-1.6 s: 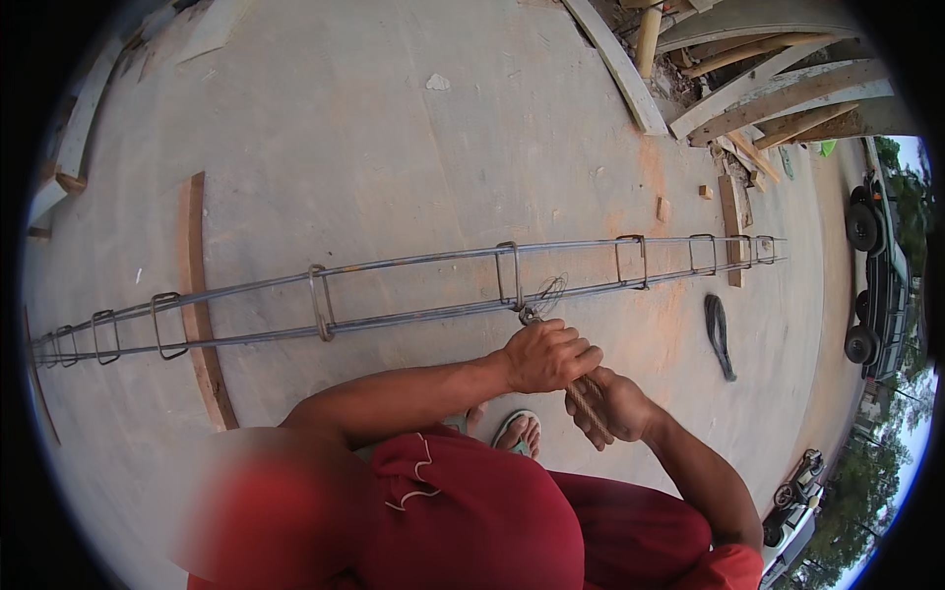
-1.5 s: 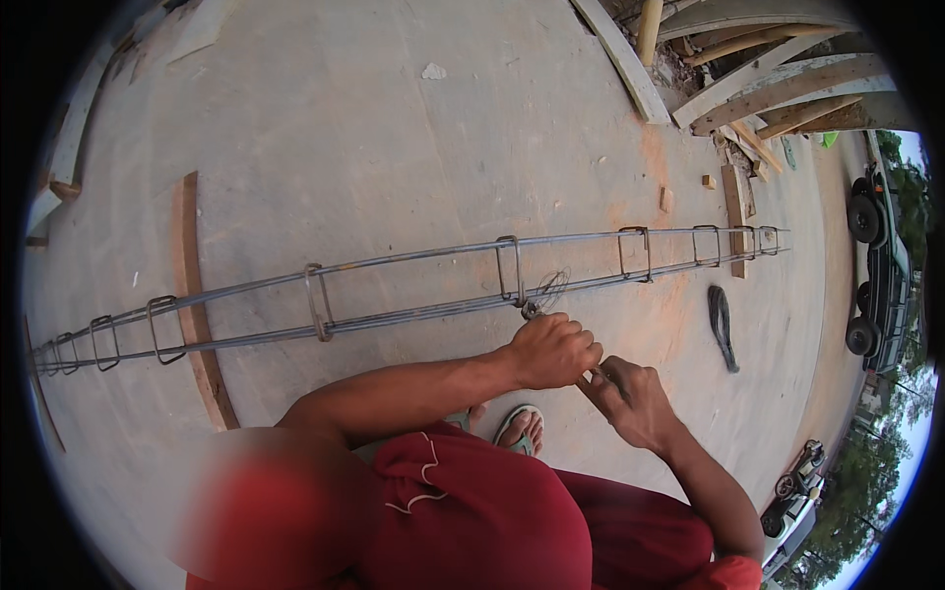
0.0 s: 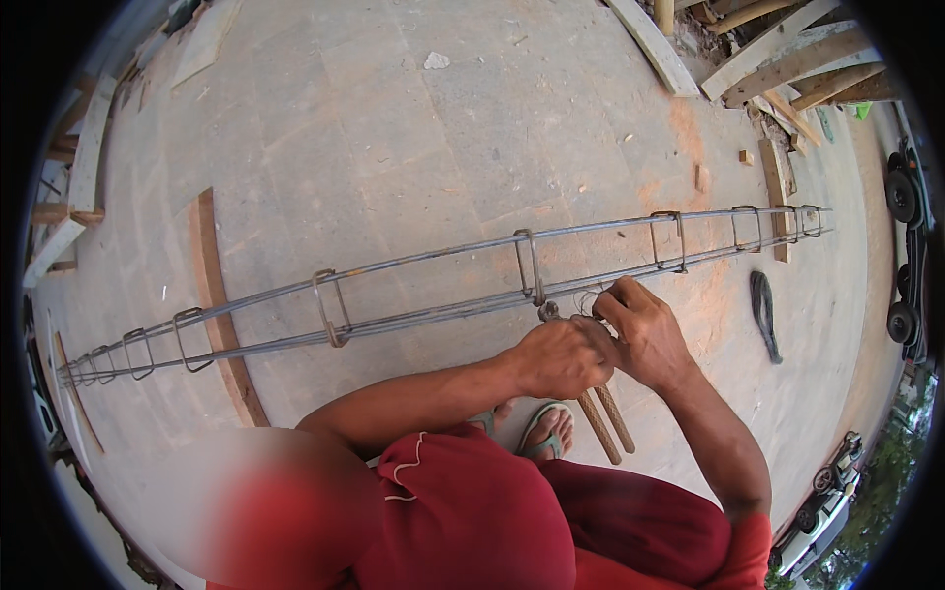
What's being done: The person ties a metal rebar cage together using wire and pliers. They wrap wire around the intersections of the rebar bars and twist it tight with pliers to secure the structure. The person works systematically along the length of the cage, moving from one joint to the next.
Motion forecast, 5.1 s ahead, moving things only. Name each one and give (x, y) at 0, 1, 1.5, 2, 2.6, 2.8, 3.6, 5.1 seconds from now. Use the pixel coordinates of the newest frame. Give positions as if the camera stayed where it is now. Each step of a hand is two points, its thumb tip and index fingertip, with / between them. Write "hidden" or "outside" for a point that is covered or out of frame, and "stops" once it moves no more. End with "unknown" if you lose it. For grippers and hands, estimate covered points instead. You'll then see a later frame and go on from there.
long-handled pincer pliers: (585, 379) (591, 351) (582, 351) (562, 379) (574, 360) (584, 361) (598, 369) (610, 348)
small tangle of tie wire: (589, 301) (526, 351) (579, 291) (583, 325) (533, 361) (541, 372) (563, 359) hidden
long steel rebar cage: (527, 267) (527, 267) (527, 267) (530, 261) (513, 252) (513, 252) (533, 266) (533, 266)
left hand: (590, 374)/(583, 368) (607, 371)/(610, 359) (600, 371)/(607, 348) (576, 353)/(548, 339) (538, 284)/(517, 296) (537, 283)/(519, 295) (524, 283)/(504, 283) (516, 410)/(514, 403)
right hand: (587, 320)/(605, 311) (597, 405)/(615, 408) (582, 405)/(592, 402) (575, 437)/(572, 429) (582, 381)/(594, 367) (592, 384)/(601, 368) (565, 387)/(571, 376) (600, 359)/(604, 356)

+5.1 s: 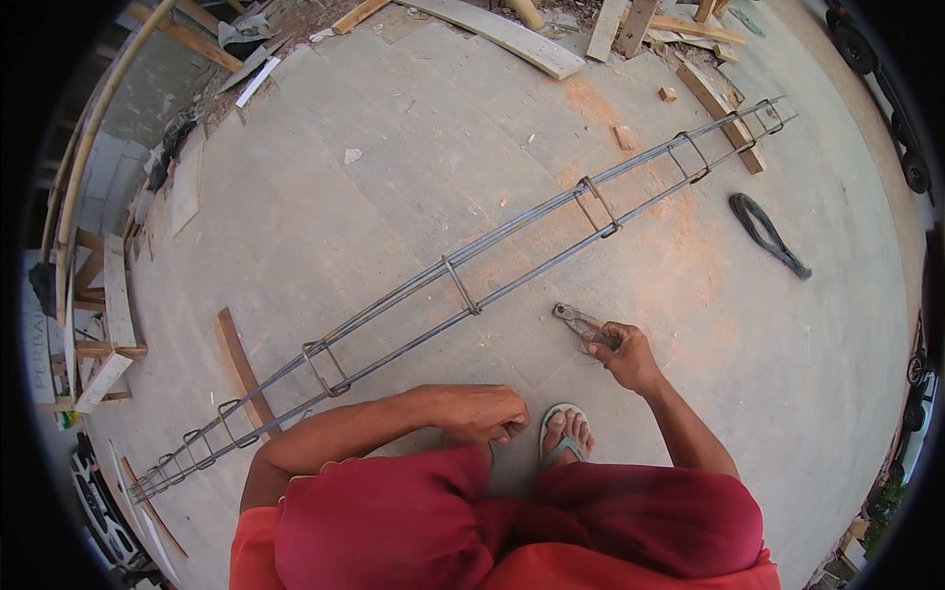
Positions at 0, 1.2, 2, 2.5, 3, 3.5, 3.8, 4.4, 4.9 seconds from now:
long-handled pincer pliers: (595, 333) (583, 344) (565, 355) (594, 329) (601, 344) stops
small tangle of tie wire: hidden (542, 383) (524, 371) (494, 357) (518, 389) (517, 376) (525, 380) (505, 418) (462, 291)
left hand: (503, 419)/(499, 413) (549, 357)/(555, 370) (536, 340)/(546, 353) (505, 326)/(514, 343) (537, 366)/(541, 380) (526, 361)/(536, 354) (535, 377)/(536, 363) (496, 422)/(477, 420) (430, 278)/(417, 282)
right hand: (587, 347)/(593, 343) (590, 346)/(600, 328) (576, 376)/(571, 355) (597, 366)/(586, 348) (568, 335)/(546, 332) (557, 349)/(545, 355) (540, 382)/(538, 376) (523, 421)/(524, 416) (495, 296)/(498, 294)

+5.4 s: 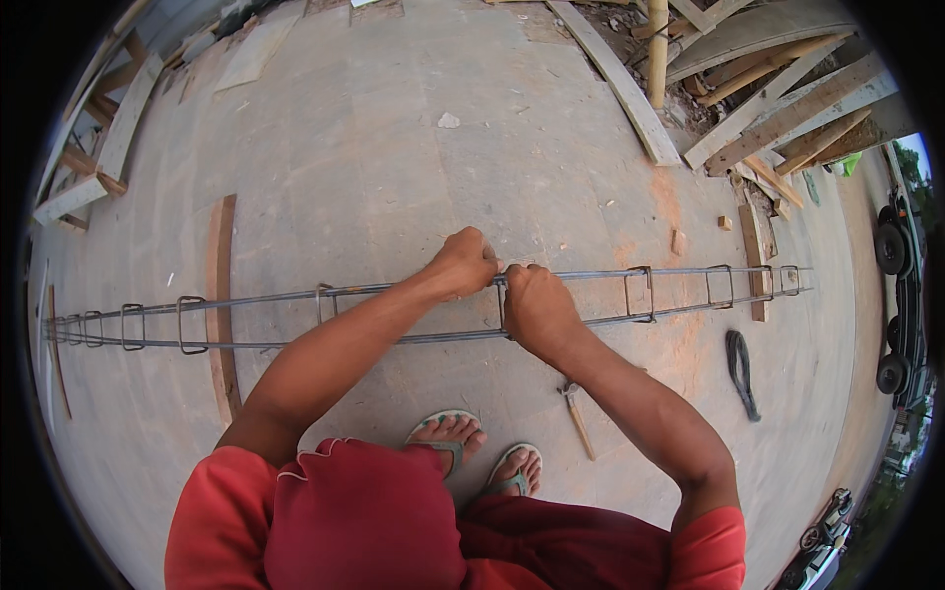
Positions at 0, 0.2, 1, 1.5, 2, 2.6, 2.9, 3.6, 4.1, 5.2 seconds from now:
small tangle of tie wire: (501, 276) (579, 325) (505, 257) (499, 261) (503, 260) (514, 275) (511, 277) (508, 263) (478, 277) (470, 260)
left hand: (502, 262)/(487, 280) (505, 264)/(492, 274) (502, 269)/(499, 273) (495, 270)/(492, 271) (496, 268)/(495, 269) (500, 269)/(497, 269) (501, 269)/(497, 269) (504, 270)/(500, 273) (498, 284)/(503, 275) (498, 278)/(496, 269)
right hand: (517, 297)/(516, 282) (514, 294)/(518, 288) (504, 272)/(512, 263) (507, 268)/(512, 263) (524, 281)/(528, 261) (530, 293)/(533, 286) (531, 296)/(524, 283) (530, 283)/(529, 277) (505, 264)/(513, 261) (536, 221)/(564, 233)

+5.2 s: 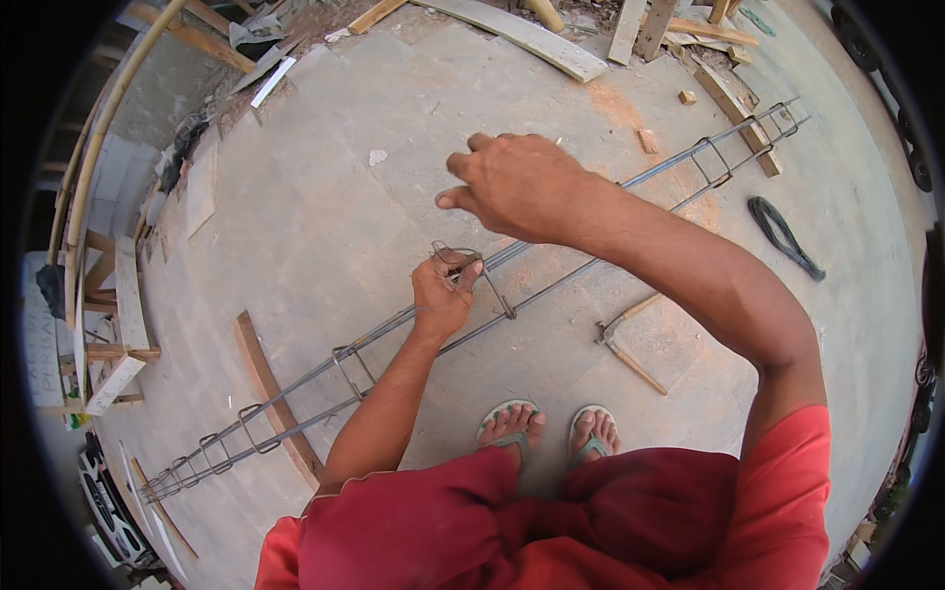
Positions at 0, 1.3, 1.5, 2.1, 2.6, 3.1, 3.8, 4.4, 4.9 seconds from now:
long-handled pincer pliers: (631, 339) (633, 363) (642, 362) (514, 199) (491, 206) (478, 198) (440, 190) stops
small tangle of tie wire: (449, 265) (482, 234) (500, 230) (536, 235) (547, 247) (483, 216) (443, 180) (482, 176) (493, 176)
left hand: (481, 269)/(476, 262) (483, 269)/(477, 257) (494, 267)/(488, 252) (498, 273)/(498, 257) (496, 271)/(495, 262) (509, 243)/(480, 191) (503, 189)/(499, 190) (491, 175)/(477, 190) (499, 177)/(494, 192)
right hand: (465, 207)/(501, 201) (638, 384)/(649, 377) (652, 374)/(666, 374) (575, 155)/(509, 162) (530, 163)/(498, 158) (503, 153)/(503, 153) (399, 85)/(421, 112) (387, 106)/(408, 133) (398, 94)/(414, 138)

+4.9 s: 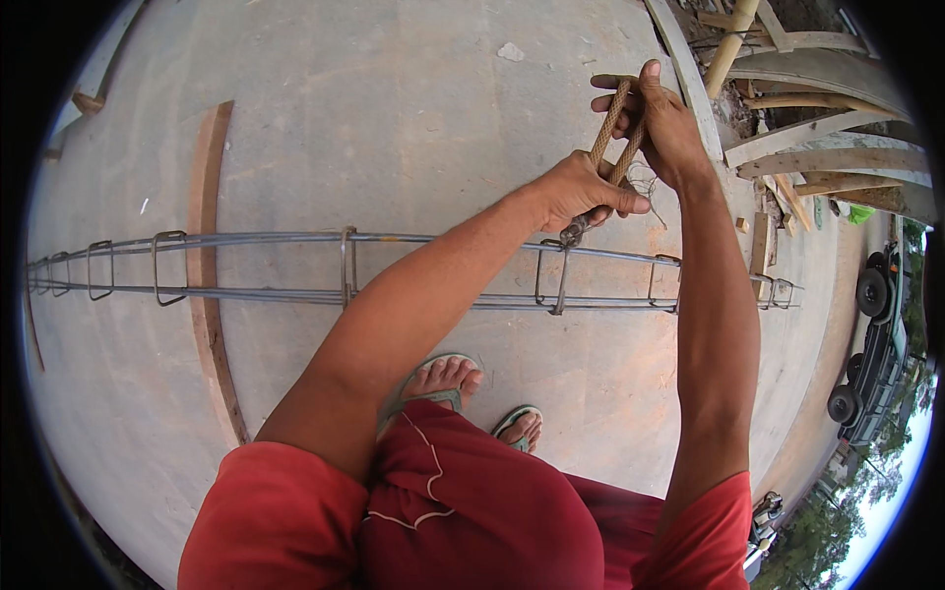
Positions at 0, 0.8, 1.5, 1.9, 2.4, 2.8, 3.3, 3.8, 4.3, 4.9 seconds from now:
long-handled pincer pliers: (608, 165) (542, 184) (637, 189) (637, 196) (660, 187) (660, 245) (662, 241) (641, 200) (642, 226) (652, 185)
small tangle of tie wire: (642, 190) (652, 206) (660, 221) (647, 236) (666, 250) (635, 306) (638, 296) (648, 244) (655, 191) (642, 240)
left hand: (650, 199)/(626, 200) (572, 169)/(564, 174) (646, 224)/(624, 219) (648, 195)/(650, 209) (661, 235)/(641, 215) (651, 285)/(638, 262) (650, 280)/(635, 260) (656, 190)/(647, 208) (618, 238)/(634, 197) (663, 206)/(651, 196)
right hand: (652, 57)/(596, 86) (486, 93)/(508, 137) (723, 117)/(695, 124) (725, 111)/(702, 128) (723, 113)/(693, 133) (788, 224)/(723, 245) (776, 203)/(725, 229) (736, 116)/(698, 139) (766, 175)/(727, 186) (698, 83)/(681, 115)

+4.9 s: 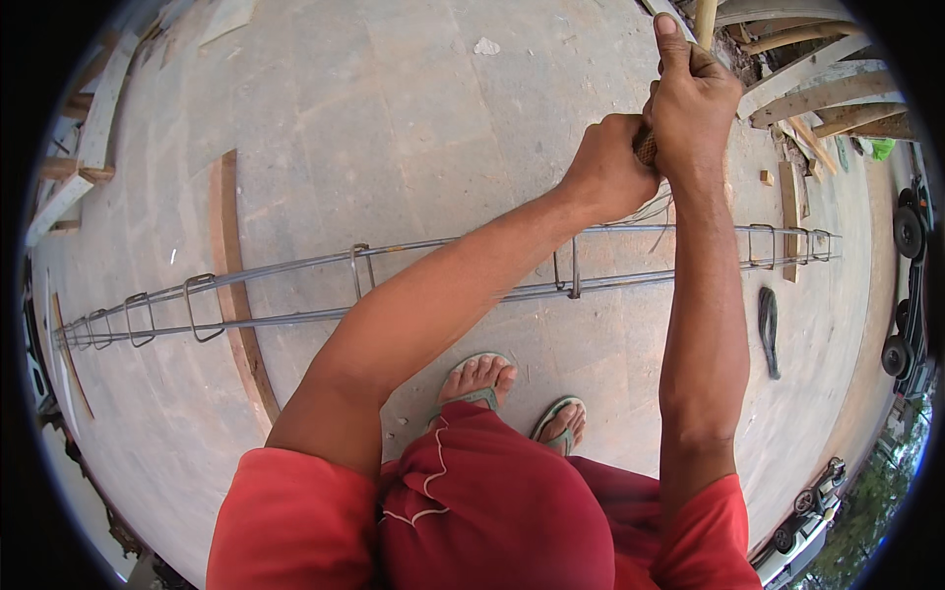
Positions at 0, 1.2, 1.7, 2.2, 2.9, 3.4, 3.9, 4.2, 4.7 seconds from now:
long-handled pincer pliers: (645, 147) (646, 160) (659, 151) (685, 159) (693, 422) (657, 417) (608, 396) (576, 388) (580, 402)
small tangle of tie wire: (650, 208) hidden hidden (589, 235) (687, 373) (649, 393) (585, 399) (543, 390) (527, 457)
left hand: (665, 168)/(649, 160) (692, 192)/(672, 173) (683, 183)/(666, 162) (689, 189)/(673, 172) (678, 442)/(725, 431) (663, 412)/(662, 386) (597, 401)/(576, 407) (559, 385)/(550, 381) (519, 483)/(509, 475)
right hand: (659, 28)/(654, 67) (682, 22)/(642, 60) (670, 41)/(663, 75) (675, 101)/(680, 108) (661, 453)/(644, 466) (632, 439)/(613, 450) (600, 429)/(608, 420) (570, 417)/(581, 396) (577, 413)/(594, 395)

